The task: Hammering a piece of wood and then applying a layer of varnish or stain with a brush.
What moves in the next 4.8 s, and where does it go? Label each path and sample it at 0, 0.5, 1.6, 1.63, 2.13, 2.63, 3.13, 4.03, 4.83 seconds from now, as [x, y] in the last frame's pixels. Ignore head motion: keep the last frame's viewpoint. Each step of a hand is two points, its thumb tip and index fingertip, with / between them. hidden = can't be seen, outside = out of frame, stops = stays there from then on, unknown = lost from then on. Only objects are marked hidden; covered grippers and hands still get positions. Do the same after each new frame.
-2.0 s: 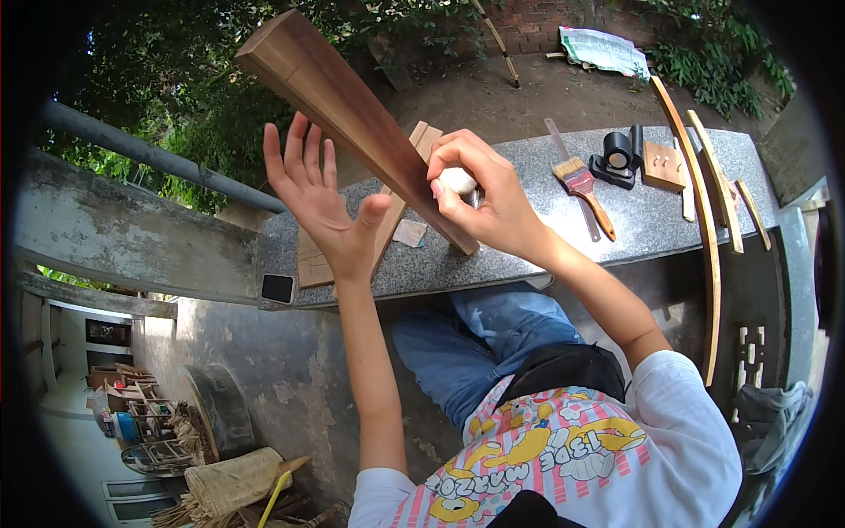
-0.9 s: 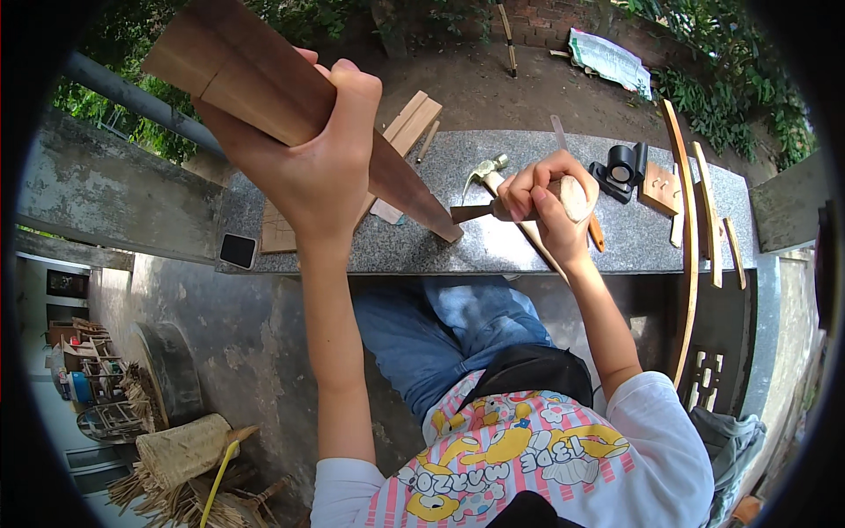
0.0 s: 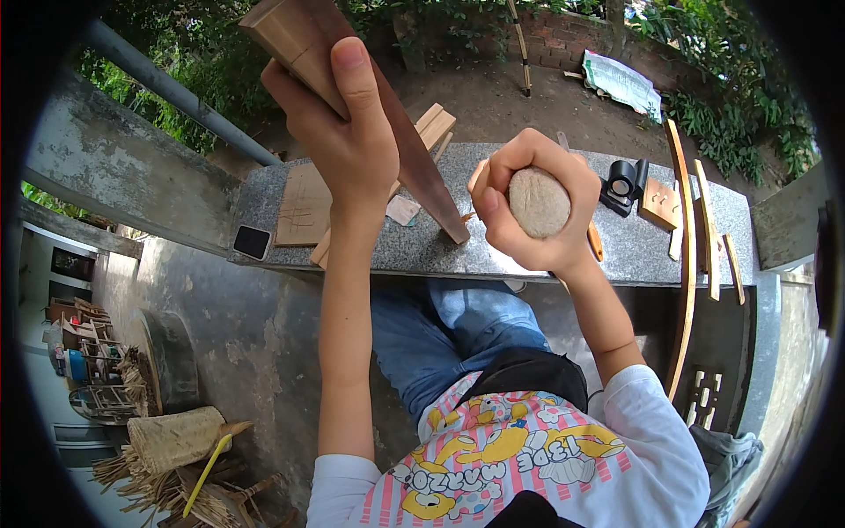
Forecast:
dark reddish-brown wooden plank: [383, 121] [399, 125] [364, 132] [361, 132] [402, 97] [435, 83] [444, 86] [434, 101] [417, 107]
wooden-handled chisel: [526, 205] [491, 181] [455, 153] [451, 152] [474, 178] [492, 170] [496, 164] [489, 166] [478, 162]
claw hammer with wooden handle: [530, 228] [530, 228] [530, 228] [530, 228] [533, 231] [565, 220] [719, 127] [620, 158] [611, 163]
left hand: [357, 46]/[316, 47] [345, 41]/[334, 42] [473, 178]/[409, 147] [473, 182]/[412, 146] [479, 206]/[411, 163] [484, 201]/[421, 157] [489, 199]/[428, 154] [485, 201]/[422, 156] [480, 199]/[413, 156]
right hand: [485, 195]/[505, 193] [463, 168]/[476, 165] [421, 173]/[432, 120] [424, 177]/[433, 121] [529, 247]/[559, 227] [556, 215]/[556, 200] [726, 175]/[676, 142] [643, 201]/[631, 216] [632, 200]/[621, 205]

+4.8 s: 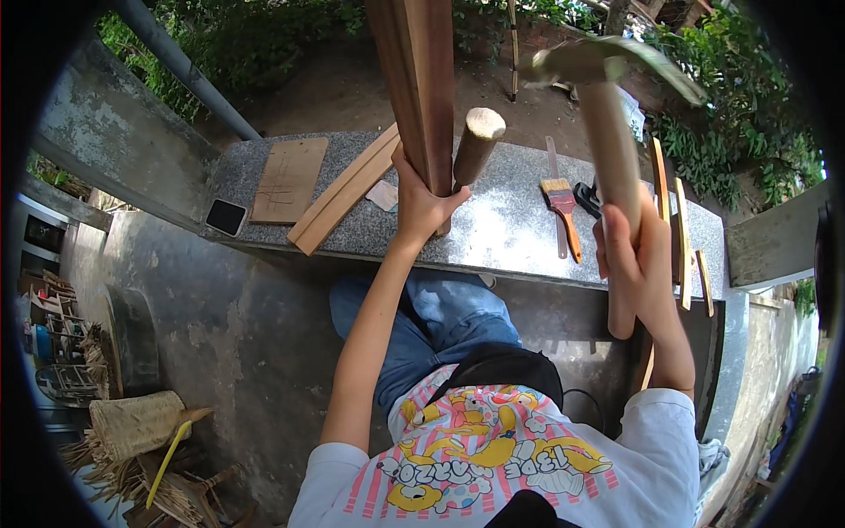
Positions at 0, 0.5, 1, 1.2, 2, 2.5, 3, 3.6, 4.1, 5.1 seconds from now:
dark reddish-brown wooden plank: [420, 92] [417, 95] [411, 101] [412, 102] [306, 255] [347, 323] [376, 308] [392, 265] [398, 243] [396, 246]
wooden-handled chisel: [473, 153] [470, 156] [466, 158] [468, 162] [393, 247] [389, 310] [486, 265] [574, 249] [537, 226] [506, 219]
claw hammer with wooden handle: [613, 165] [600, 186] [589, 167] [607, 171] [534, 217] stops
left hand: [470, 190]/[409, 140] [467, 194]/[407, 143] [465, 195]/[405, 145] [465, 197]/[404, 148] [298, 284]/[247, 219] [299, 379]/[278, 345] [336, 361]/[314, 334] [337, 305]/[337, 284] [330, 266]/[346, 256] [378, 287]/[382, 276]
right hand: [631, 200]/[617, 204] [616, 212]/[611, 218] [599, 203]/[591, 211] [596, 194]/[589, 201] [510, 234]/[528, 201] [368, 374]/[350, 349] [453, 254]/[468, 252] [612, 230]/[614, 236] [555, 213]/[563, 216] [522, 200]/[528, 204]

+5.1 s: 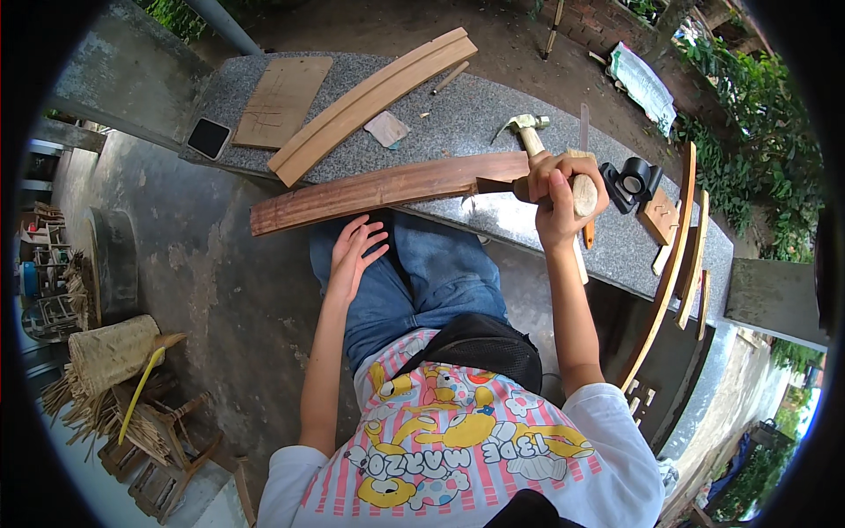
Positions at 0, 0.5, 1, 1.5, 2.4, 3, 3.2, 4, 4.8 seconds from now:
wooden-handled chisel: [528, 189] [530, 191] [528, 191] [529, 192] [569, 186] [552, 198] [549, 198] [546, 179] [544, 177]
claw hammer with wooden handle: [541, 165] [541, 165] [541, 165] [541, 165] [541, 165] [541, 165] [536, 159] [688, 268] [690, 274]
right hand: [553, 172]/[558, 177] [554, 174]/[559, 180] [555, 175]/[557, 179] [557, 175]/[560, 182] [537, 171]/[544, 169] [543, 214]/[555, 200] [550, 210]/[561, 189] [697, 271]/[686, 234] [687, 270]/[678, 257]

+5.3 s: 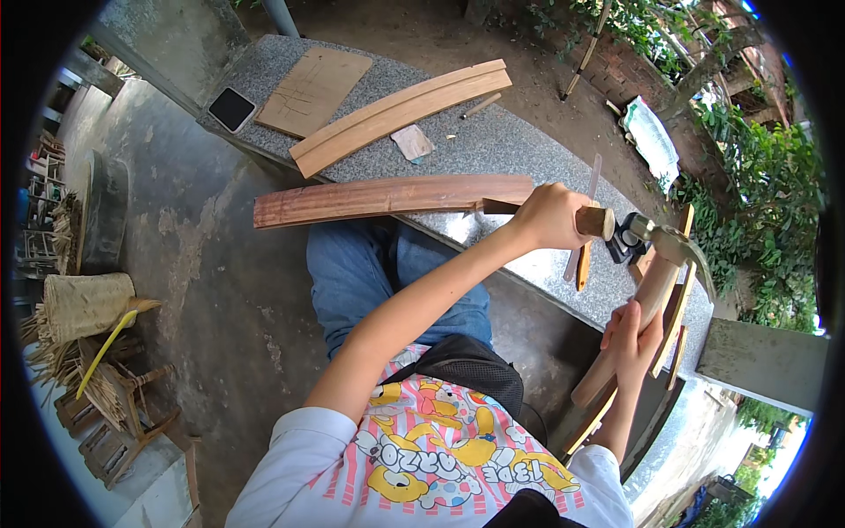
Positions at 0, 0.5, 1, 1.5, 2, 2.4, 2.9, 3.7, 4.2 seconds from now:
wooden-handled chisel: [552, 215] [548, 211] [545, 217] [537, 218] [532, 213] [530, 209] [530, 255] [356, 194] [439, 243]
claw hammer with wooden handle: [647, 304] [672, 319] [657, 341] [612, 313] [636, 328] [641, 328] [631, 327] [598, 339] [596, 338]
left hand: [596, 231]/[587, 218] [589, 231]/[583, 216] [585, 238]/[578, 223] [572, 240]/[560, 229] [563, 238]/[552, 225] [560, 234]/[550, 218] [555, 273]/[543, 256] [383, 205]/[377, 165] [477, 257]/[486, 233]
right hand: [646, 305]/[639, 306] [673, 317]/[660, 315] [656, 330]/[642, 323] [598, 319]/[598, 317] [618, 332]/[612, 331] [625, 331]/[618, 328] [619, 327]/[608, 329] [568, 327]/[561, 333] [567, 331]/[563, 340]

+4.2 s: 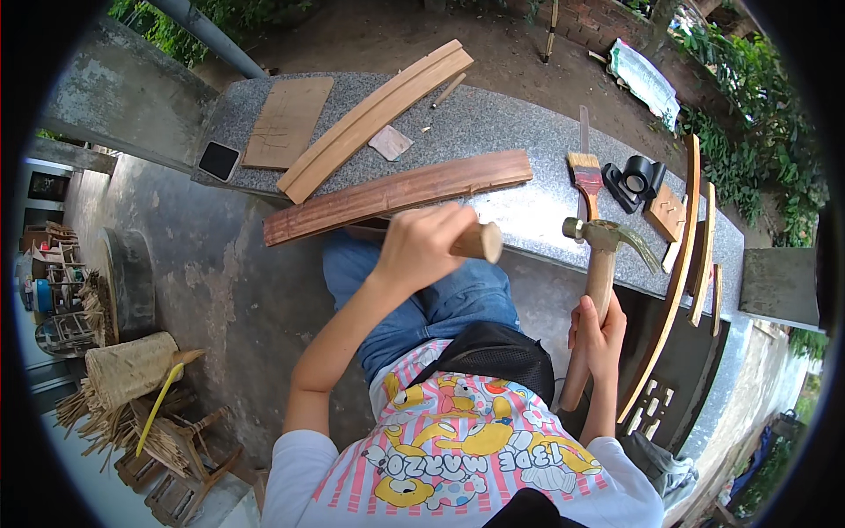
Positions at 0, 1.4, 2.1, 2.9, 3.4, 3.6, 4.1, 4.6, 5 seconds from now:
wooden-handled chisel: [429, 238] [558, 200] [550, 180] [549, 178] [542, 175] [543, 174] [537, 183] [532, 188] [528, 186]
claw hammer with wooden handle: [595, 301] [632, 315] [682, 277] [706, 262] [657, 265] [699, 273] [629, 269] [658, 288] [660, 293]
left hand: [471, 242]/[472, 217] [592, 221]/[588, 201] [597, 187]/[582, 173] [595, 187]/[583, 170] [588, 187]/[574, 170] [591, 188]/[577, 170] [577, 197]/[569, 183] [569, 202]/[561, 189] [562, 204]/[553, 187]
right hand: [583, 297]/[582, 306] [630, 305]/[622, 308] [678, 270]/[667, 266] [696, 244]/[678, 240] [654, 253]/[648, 259] [697, 256]/[677, 257] [637, 265]/[628, 270] [642, 286]/[630, 287] [638, 283]/[631, 284]

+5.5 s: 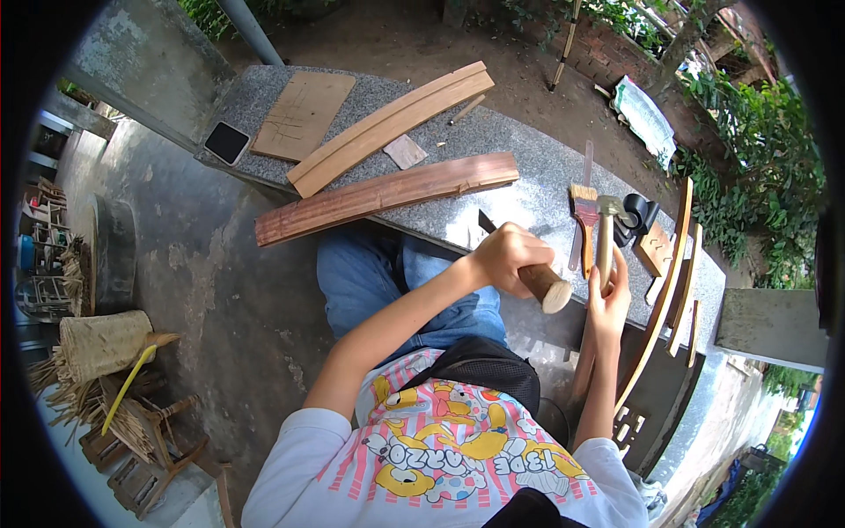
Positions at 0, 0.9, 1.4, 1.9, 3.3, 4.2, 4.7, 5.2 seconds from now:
dark reddish-brown wooden plank: [387, 191] [387, 191] [388, 191] [384, 198] [447, 107] [423, 71] [446, 58] [479, 56]
wooden-handled chisel: [526, 267] [371, 317] [602, 313] [617, 492] [558, 175] [499, 132] [498, 149] [510, 150]
claw hammer with wooden handle: [601, 280] [601, 258] [601, 258] [601, 258] [601, 258] [601, 258] [601, 258] [580, 258]
left hand: [544, 278]/[530, 269] [429, 304]/[409, 294] [306, 235]/[314, 230] [251, 230]/[257, 223] unknown
right hand: [593, 269]/[606, 249] [485, 320]/[505, 236] [569, 296]/[585, 297] outside [559, 129]/[586, 119] [495, 125]/[502, 90] [537, 177]/[556, 165] [555, 233]/[567, 217]

